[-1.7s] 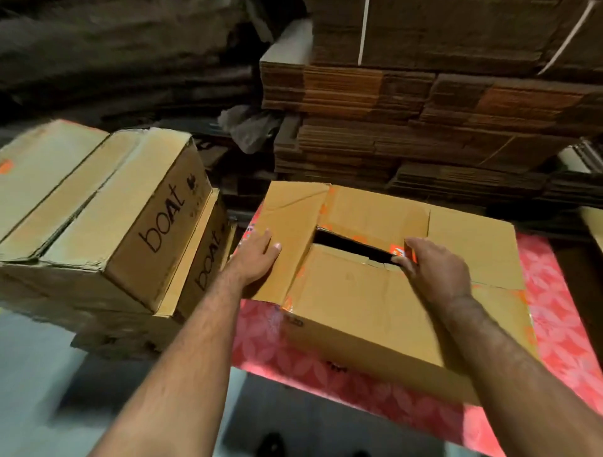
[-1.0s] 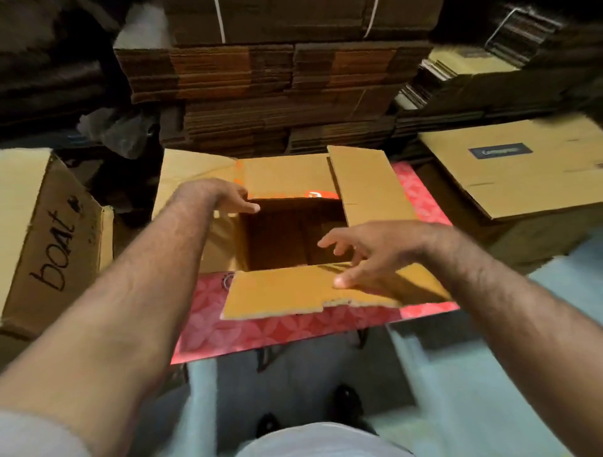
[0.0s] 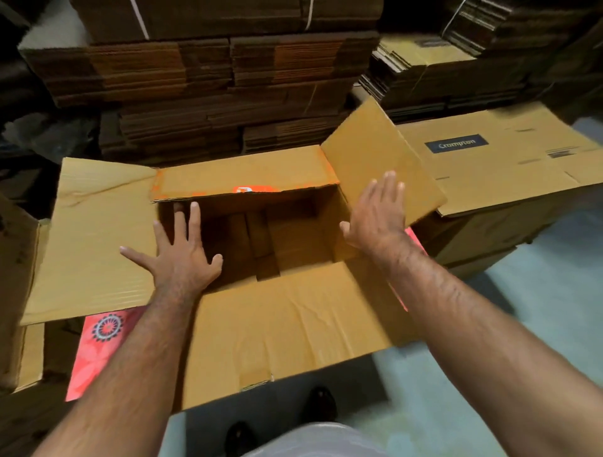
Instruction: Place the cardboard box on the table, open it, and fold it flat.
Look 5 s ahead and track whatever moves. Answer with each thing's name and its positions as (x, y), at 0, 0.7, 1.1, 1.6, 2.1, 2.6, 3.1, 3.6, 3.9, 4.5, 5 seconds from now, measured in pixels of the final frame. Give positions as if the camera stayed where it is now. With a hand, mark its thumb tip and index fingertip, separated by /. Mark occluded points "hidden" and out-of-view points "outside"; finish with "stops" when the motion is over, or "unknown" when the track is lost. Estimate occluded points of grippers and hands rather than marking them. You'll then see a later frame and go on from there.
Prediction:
cardboard box with orange tape: (259, 250) (271, 242) (264, 228) (268, 235) (249, 241) (245, 276) (256, 246) (266, 224) (274, 222) (290, 222) (283, 230)
left hand: (222, 253)/(189, 201) (214, 247)/(175, 197) (214, 250)/(176, 203) (220, 253)/(188, 214) (246, 270)/(235, 267) (213, 323)/(205, 314) (205, 302)/(111, 284) (183, 243)/(110, 225) (195, 195)/(136, 156) (219, 151)/(197, 138) (291, 289)/(255, 213)
right hand: (344, 222)/(378, 181) (258, 234)/(263, 186) (249, 175)/(249, 130) (259, 194)/(264, 149) (257, 283)/(267, 238) (304, 301)/(310, 277) (332, 275)/(393, 247) (334, 232)/(380, 198) (326, 185)/(373, 128) (322, 141)/(348, 123) (290, 258)/(296, 196)

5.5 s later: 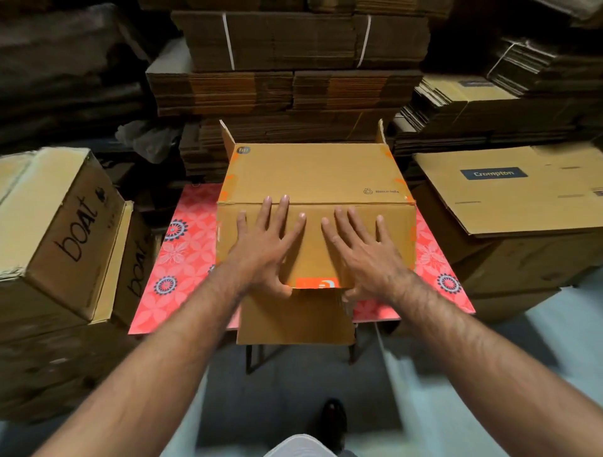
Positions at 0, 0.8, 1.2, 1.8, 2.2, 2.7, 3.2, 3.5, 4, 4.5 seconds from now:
cardboard box with orange tape: (316, 226) (311, 223) (313, 225) (314, 227) (323, 211) (315, 200) (288, 197) (257, 197) (251, 233) (248, 235)
left hand: (296, 292)/(302, 211) (305, 211)/(292, 168) (288, 214)/(297, 172) (283, 222)/(292, 169) (300, 209)/(300, 159) (215, 226)/(197, 167) (200, 188)/(200, 198) (181, 190)/(185, 195) (127, 297)/(146, 291) (170, 305)/(165, 314)
right hand: (339, 297)/(328, 213) (313, 188)/(340, 153) (332, 223)/(354, 172) (352, 227)/(365, 172) (329, 186)/(333, 155) (321, 174)/(323, 146) (294, 130)/(311, 99) (270, 163)/(271, 158) (221, 295)/(219, 263) (226, 268)/(253, 251)

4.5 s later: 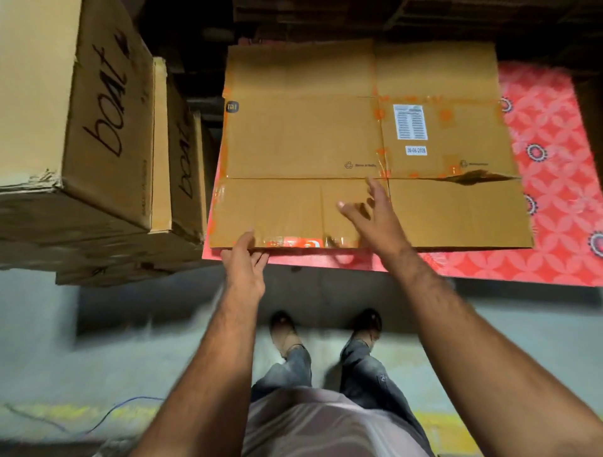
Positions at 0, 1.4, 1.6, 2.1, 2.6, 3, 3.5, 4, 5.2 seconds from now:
cardboard box with orange tape: (367, 151) (487, 66) (560, 23) outside outside outside outside outside outside
left hand: (254, 234)/(243, 239) (388, 110)/(375, 116) (442, 74)/(430, 77) outside outside outside outside outside outside
right hand: (339, 202)/(368, 176) (582, 123)/(574, 120) outside outside outside outside outside outside outside

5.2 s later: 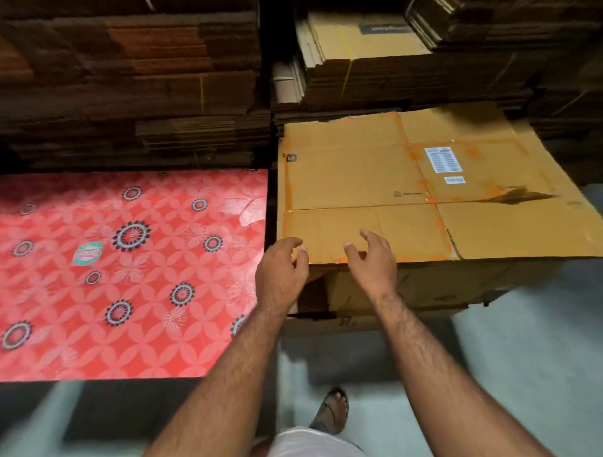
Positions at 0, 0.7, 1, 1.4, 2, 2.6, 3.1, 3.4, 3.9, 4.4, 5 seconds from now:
boAt cardboard box: outside outside outside outside outside outside outside outside outside outside (59, 255)
left hand: (302, 248)/(301, 243) outside outside outside outside outside outside outside outside outside outside
right hand: (348, 241)/(362, 229) outside outside outside outside outside outside outside outside outside outside

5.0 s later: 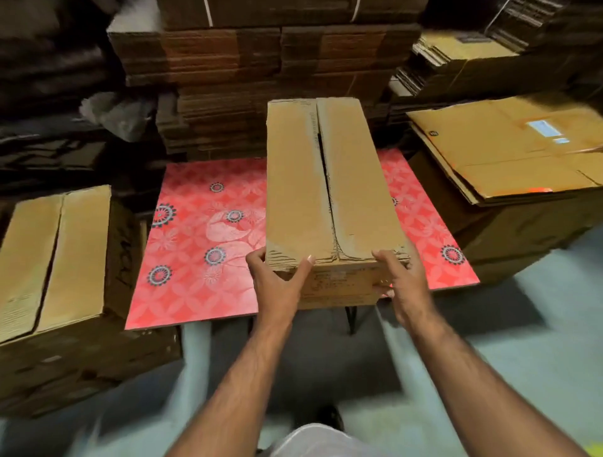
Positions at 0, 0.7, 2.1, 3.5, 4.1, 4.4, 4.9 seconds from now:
boAt cardboard box: (330, 198) (328, 186) (328, 192) (305, 182) (306, 198) (311, 201) (305, 196)
left hand: (313, 257)/(273, 248) (330, 226)/(292, 222) (286, 275)/(272, 247) (316, 298)/(308, 292) (271, 151)/(252, 152) (288, 159)/(262, 163) (282, 136)/(250, 142)
right hand: (376, 250)/(389, 231) (389, 216)/(401, 201) (372, 240)/(404, 220) (323, 253)/(311, 216) (338, 152)/(361, 146) (332, 157)/(354, 158) (327, 143)/(346, 150)

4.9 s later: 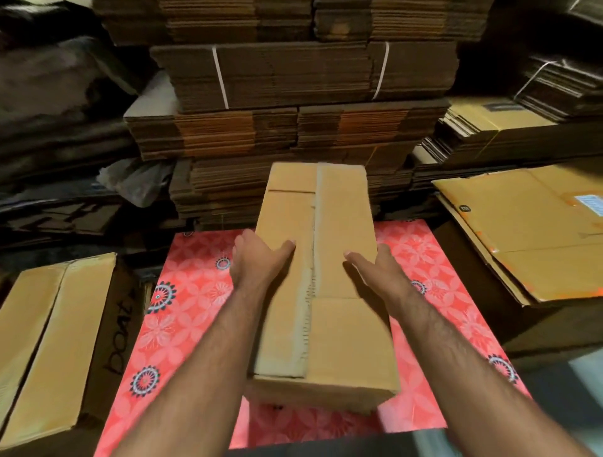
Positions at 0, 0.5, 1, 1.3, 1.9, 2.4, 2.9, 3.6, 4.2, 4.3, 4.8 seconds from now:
boAt cardboard box: (318, 281) (317, 292) (313, 296) (328, 295) (352, 294) (361, 294) (332, 291) (317, 293) (313, 311) (309, 308) (296, 314)
left hand: (292, 238)/(256, 239) (335, 261)/(308, 226) (248, 271)/(197, 247) (272, 292)/(201, 271) (267, 280)/(215, 279) (232, 258)/(227, 263) (127, 267)/(119, 271) (207, 239)/(213, 245) (221, 289)/(215, 267) (212, 287)/(207, 272) (311, 290)/(288, 252)
right hand: (344, 251)/(366, 251) (297, 324)/(306, 341) (304, 273)/(318, 256) (306, 289)/(320, 253) (285, 264)/(294, 253) (295, 238)/(304, 243) (291, 261)/(298, 244) (297, 247)/(308, 260) (295, 353)/(319, 331) (287, 347)/(312, 327) (333, 300)/(363, 275)

